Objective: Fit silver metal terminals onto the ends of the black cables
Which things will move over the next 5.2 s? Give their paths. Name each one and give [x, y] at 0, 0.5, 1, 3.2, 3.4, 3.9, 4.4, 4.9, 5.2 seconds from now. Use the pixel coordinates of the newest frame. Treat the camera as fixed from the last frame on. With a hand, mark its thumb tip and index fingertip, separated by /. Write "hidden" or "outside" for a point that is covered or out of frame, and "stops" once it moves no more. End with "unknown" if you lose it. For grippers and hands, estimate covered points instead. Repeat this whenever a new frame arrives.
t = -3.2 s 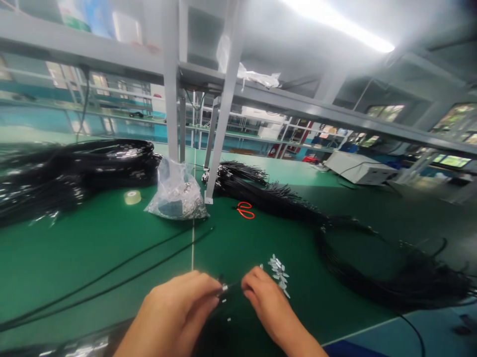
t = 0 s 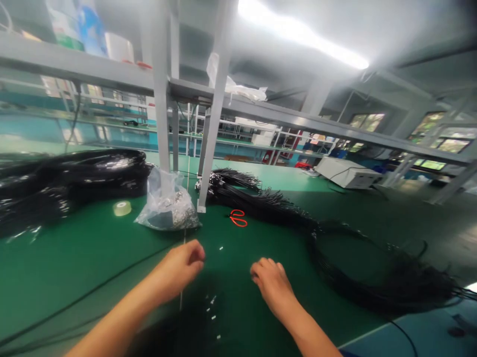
black cable: [93, 319] [237, 301] [231, 313] [219, 300] [228, 305] [229, 304] [231, 304] [231, 306] [232, 310]
small metal terminal ring: hidden [247, 297] [242, 309] hidden hidden hidden hidden hidden hidden
silver metal terminal sleeve: hidden hidden hidden hidden [253, 280] [237, 295] [239, 290] stops
left hand: [198, 264]/[203, 262] [212, 314]/[233, 303] [207, 324]/[231, 315] [213, 311]/[227, 299] [218, 311]/[236, 302] [217, 307]/[236, 303] [218, 310]/[238, 303] [216, 311]/[238, 306] [215, 316]/[238, 307]
right hand: [260, 276]/[252, 281] [251, 292]/[251, 294] [241, 303]/[243, 309] [270, 280]/[267, 285] [258, 279]/[256, 286] [248, 292]/[238, 297] [249, 286]/[242, 293] [244, 286]/[235, 288] [241, 282]/[234, 281]

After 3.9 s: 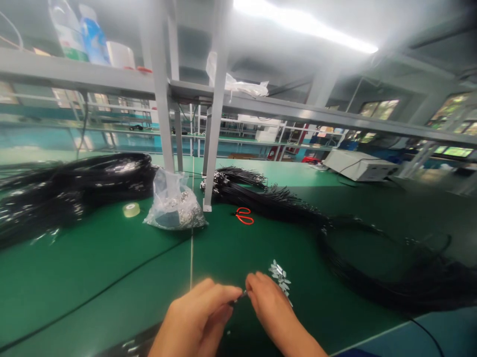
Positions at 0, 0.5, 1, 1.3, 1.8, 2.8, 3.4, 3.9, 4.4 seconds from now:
black cable: [237, 299] [239, 300] [239, 302] [240, 306] [242, 302] [233, 313] [233, 306] [210, 303] [179, 312]
black cable: [104, 289] [104, 289] [104, 289] [104, 289] [104, 289] [104, 289] [104, 289] [104, 289] [154, 254]
silver metal terminal sleeve: [245, 292] [247, 287] [248, 285] [248, 284] [250, 296] [234, 311] [223, 311] hidden hidden
left hand: [224, 303]/[244, 298] [226, 305]/[246, 299] [225, 306]/[245, 301] [223, 312]/[246, 303] [224, 309]/[246, 302] [226, 313]/[235, 290] [215, 318]/[220, 317] [182, 329]/[184, 325] [145, 274]/[145, 272]
right hand: [257, 288]/[247, 293] [258, 282]/[250, 289] [252, 283]/[244, 284] [249, 278]/[242, 278] [255, 292]/[253, 292] [232, 306]/[234, 310] [227, 300]/[232, 304] [229, 284]/[236, 298] [255, 276]/[254, 276]

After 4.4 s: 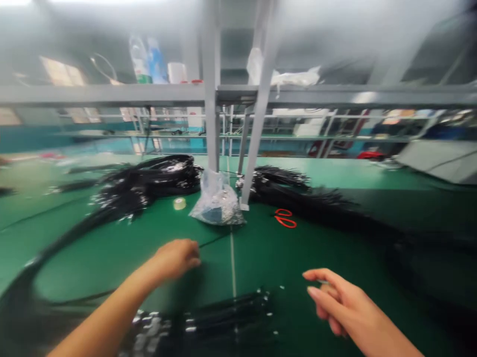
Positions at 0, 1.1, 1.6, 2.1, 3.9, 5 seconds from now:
black cable: [205, 245] [287, 293] [285, 299] [284, 306] [290, 297] [270, 310]
small metal terminal ring: hidden [315, 290] [305, 300] [293, 305] hidden hidden
silver metal terminal sleeve: hidden hidden hidden hidden [305, 293] [279, 307]
left hand: [194, 262]/[193, 260] [266, 295]/[281, 297] unknown
right hand: [306, 285]/[303, 285] [317, 286]/[307, 279] [308, 300]/[308, 298] [292, 306]/[291, 304] [305, 290]/[307, 292] [284, 299]/[286, 309]

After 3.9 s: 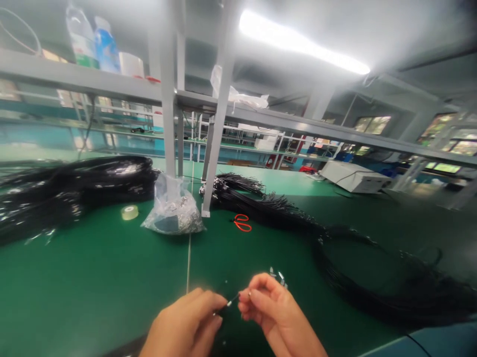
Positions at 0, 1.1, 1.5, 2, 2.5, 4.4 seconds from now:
black cable: [233, 300] [214, 319] [221, 321] [184, 309] [172, 302] hidden
silver metal terminal sleeve: [250, 293] [224, 313] [193, 316] [159, 319] [129, 321] hidden
left hand: [212, 317]/[227, 312] [197, 337]/[216, 303] [224, 332]/[220, 323] [151, 350]/[151, 334] [117, 336]/[121, 325] unknown
right hand: [249, 289]/[252, 291] [228, 304]/[232, 313] [219, 306]/[228, 321] [214, 279]/[222, 293] [220, 262]/[227, 275] unknown

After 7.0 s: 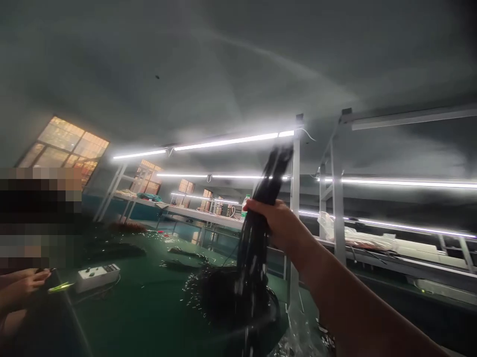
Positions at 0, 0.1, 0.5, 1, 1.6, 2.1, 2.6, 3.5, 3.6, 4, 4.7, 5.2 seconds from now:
bundle of black cables: [253, 258] [252, 262] [260, 274] [244, 295] [249, 295] [268, 295] [265, 295] [252, 293] [253, 295] [252, 295] [257, 296] [250, 307]
right hand: [244, 202]/[248, 209] [242, 207]/[247, 211] [244, 220]/[248, 223] [228, 242]/[237, 241] [242, 229]/[250, 233] [252, 237]/[256, 240] [249, 235]/[254, 241] [240, 235]/[246, 241] [241, 234]/[245, 240] [241, 233]/[246, 240] [246, 231]/[251, 238] [244, 227]/[246, 232]

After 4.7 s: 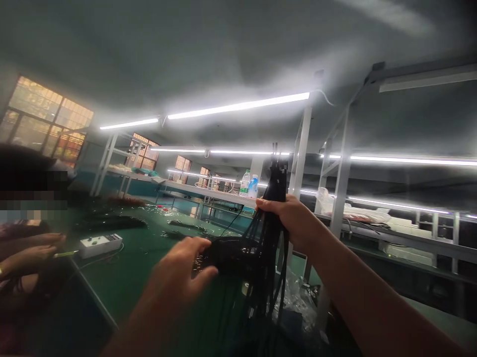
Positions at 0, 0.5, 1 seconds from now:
bundle of black cables: [265, 263] [256, 272] [235, 267]
left hand: [221, 281]/[222, 274] [231, 316]/[230, 308] [227, 335]/[216, 330]
right hand: [254, 201]/[260, 208] [251, 197]/[254, 203] [238, 187]/[243, 192]

